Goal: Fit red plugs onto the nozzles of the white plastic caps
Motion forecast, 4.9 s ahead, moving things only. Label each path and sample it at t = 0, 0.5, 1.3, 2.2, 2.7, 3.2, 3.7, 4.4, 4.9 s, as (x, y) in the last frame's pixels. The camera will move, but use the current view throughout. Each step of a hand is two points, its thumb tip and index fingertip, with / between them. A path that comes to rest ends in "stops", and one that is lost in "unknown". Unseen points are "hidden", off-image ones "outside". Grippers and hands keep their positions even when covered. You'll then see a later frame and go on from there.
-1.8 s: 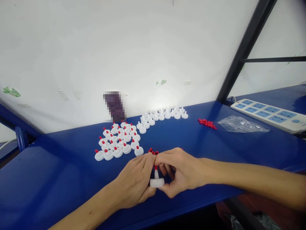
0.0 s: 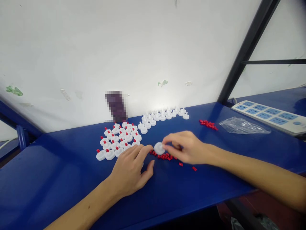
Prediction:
white plastic nozzle cap: (160, 148) (160, 179) (161, 179) (155, 167) (157, 174) (158, 182) (159, 179) (154, 185) (155, 191)
small red plug: hidden hidden (161, 144) (161, 155) (161, 164) (161, 164) (161, 164) (152, 171) (155, 175)
left hand: (150, 160)/(153, 152) (157, 183)/(163, 168) (159, 188)/(158, 179) (156, 174)/(155, 170) (160, 182)/(156, 176) (160, 181)/(158, 179) (156, 176)/(160, 165) (148, 186)/(146, 179) (146, 192)/(155, 182)
right hand: (164, 148)/(162, 147) (160, 147)/(156, 147) (162, 142)/(161, 146) (162, 159)/(163, 164) (160, 165)/(168, 169) (163, 167)/(174, 175) (160, 170)/(170, 174) (165, 179)/(164, 171) (168, 135)/(174, 136)

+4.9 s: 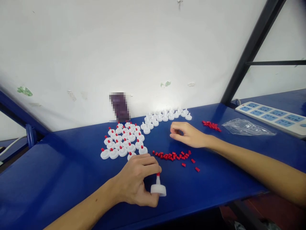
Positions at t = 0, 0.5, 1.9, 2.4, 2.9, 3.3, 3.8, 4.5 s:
white plastic nozzle cap: (158, 188) (158, 187) (161, 178) (184, 181) (182, 176) (184, 179) (148, 164) (149, 146)
white plastic nozzle cap: (188, 118) (188, 117) (179, 122) (176, 123) stops
small red plug: (158, 174) (157, 173) (169, 177) (175, 175) (179, 188) hidden hidden hidden
left hand: (149, 189)/(158, 180) (151, 187)/(149, 181) (147, 169)/(165, 168) (173, 205)/(185, 185) (170, 198)/(182, 186) (175, 205)/(187, 193) (153, 172)/(147, 181) (147, 147)/(152, 147)
right hand: (171, 135)/(177, 136) (187, 114)/(193, 110) (178, 123)/(178, 119) (177, 122)/(177, 118) (177, 123)/(178, 123) stops

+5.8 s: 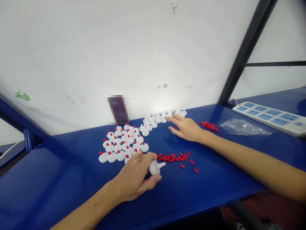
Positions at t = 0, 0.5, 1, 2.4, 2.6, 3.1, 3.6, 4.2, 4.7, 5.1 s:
white plastic nozzle cap: (155, 167) (144, 159) (152, 166) (154, 163) (154, 161) (161, 158) (163, 174) (161, 165) (162, 173) (165, 179)
small red plug: hidden hidden hidden (158, 154) (155, 151) (157, 149) (157, 164) (154, 155) (155, 162) (160, 165)
left hand: (160, 173)/(157, 165) (148, 164)/(149, 159) (157, 172)/(154, 168) (159, 166)/(155, 165) (158, 162)/(152, 167) (160, 167)/(159, 163) (153, 178)/(158, 161) (156, 164)/(153, 149) (156, 175)/(156, 154) (162, 181)/(159, 168)
right hand: (170, 128)/(165, 119) (169, 131)/(164, 128) (159, 167)/(153, 163) (161, 158)/(153, 154) (162, 165)/(150, 150) (164, 160)/(154, 151) (167, 175)/(155, 166) (162, 165)/(152, 160) (167, 176)/(156, 166) (169, 180)/(163, 167)

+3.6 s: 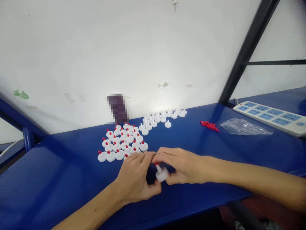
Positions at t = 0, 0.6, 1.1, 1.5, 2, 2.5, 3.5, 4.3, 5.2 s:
white plastic nozzle cap: (162, 174) (160, 165) (160, 173) (164, 180) (165, 185) (161, 173) (147, 156) (146, 159) hidden
white plastic nozzle cap: (168, 124) (168, 124) (168, 124) (168, 124) (168, 124) (168, 124) (168, 124) (167, 129) (170, 139)
small red plug: (156, 164) (153, 156) (154, 162) (159, 166) (161, 170) (158, 163) hidden hidden hidden
left hand: (152, 178)/(157, 161) (155, 164)/(152, 149) (155, 175)/(155, 154) (161, 181)/(158, 168) (169, 193)/(159, 175) (161, 179)/(160, 161) (150, 158)/(152, 154) (150, 159)/(148, 158) (149, 153)/(153, 146)
right hand: (166, 175)/(154, 167) (161, 165)/(151, 160) (166, 176)/(155, 166) (168, 180)/(162, 167) (170, 189)/(166, 173) (164, 172)/(158, 166) (171, 130)/(167, 121) (169, 129)/(166, 127) (171, 136)/(172, 137)

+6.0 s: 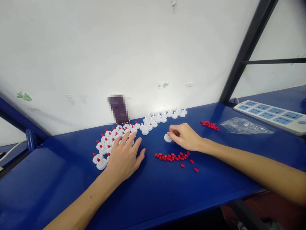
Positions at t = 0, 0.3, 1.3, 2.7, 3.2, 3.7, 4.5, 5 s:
white plastic nozzle cap: (168, 137) (155, 165) (149, 156) (153, 160) (154, 159) (155, 162) (160, 159) (159, 167)
small red plug: hidden hidden hidden (158, 152) (159, 152) (158, 155) (154, 151) (152, 159)
left hand: (144, 149)/(142, 140) (160, 168)/(158, 163) (153, 157)/(150, 157) (160, 165)/(155, 163) (162, 168)/(159, 162) (161, 169)/(155, 169) (161, 166)/(153, 163) (157, 168)/(150, 166)
right hand: (169, 134)/(176, 139) (162, 164)/(160, 164) (162, 157)/(158, 158) (161, 154)/(159, 153) (160, 155)/(157, 155) (163, 156)/(157, 155) (164, 161)/(153, 153) (161, 165)/(151, 165)

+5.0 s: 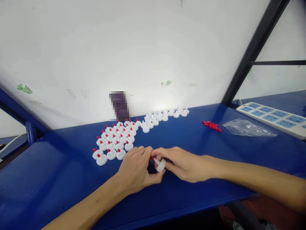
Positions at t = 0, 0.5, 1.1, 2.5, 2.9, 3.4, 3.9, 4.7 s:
white plastic nozzle cap: (161, 165) (160, 163) (150, 154) (140, 142) stops
white plastic nozzle cap: hidden hidden hidden (170, 126) (170, 127) (152, 155) (151, 155) (153, 161)
small red plug: (153, 157) (153, 155) (148, 144) hidden (137, 137) stops
left hand: (157, 166)/(151, 164) (156, 163)/(153, 157) (146, 153)/(153, 152) (150, 155)/(151, 143) (150, 155)/(154, 153) (155, 159)/(155, 153) (155, 160)/(156, 155) (156, 163)/(157, 162)
right hand: (162, 164)/(152, 163) (161, 161)/(150, 159) (166, 147)/(154, 133) (172, 124)/(170, 124) (171, 127)/(171, 127) (167, 150)/(159, 148) (167, 148)/(164, 149) (164, 152)/(162, 154)

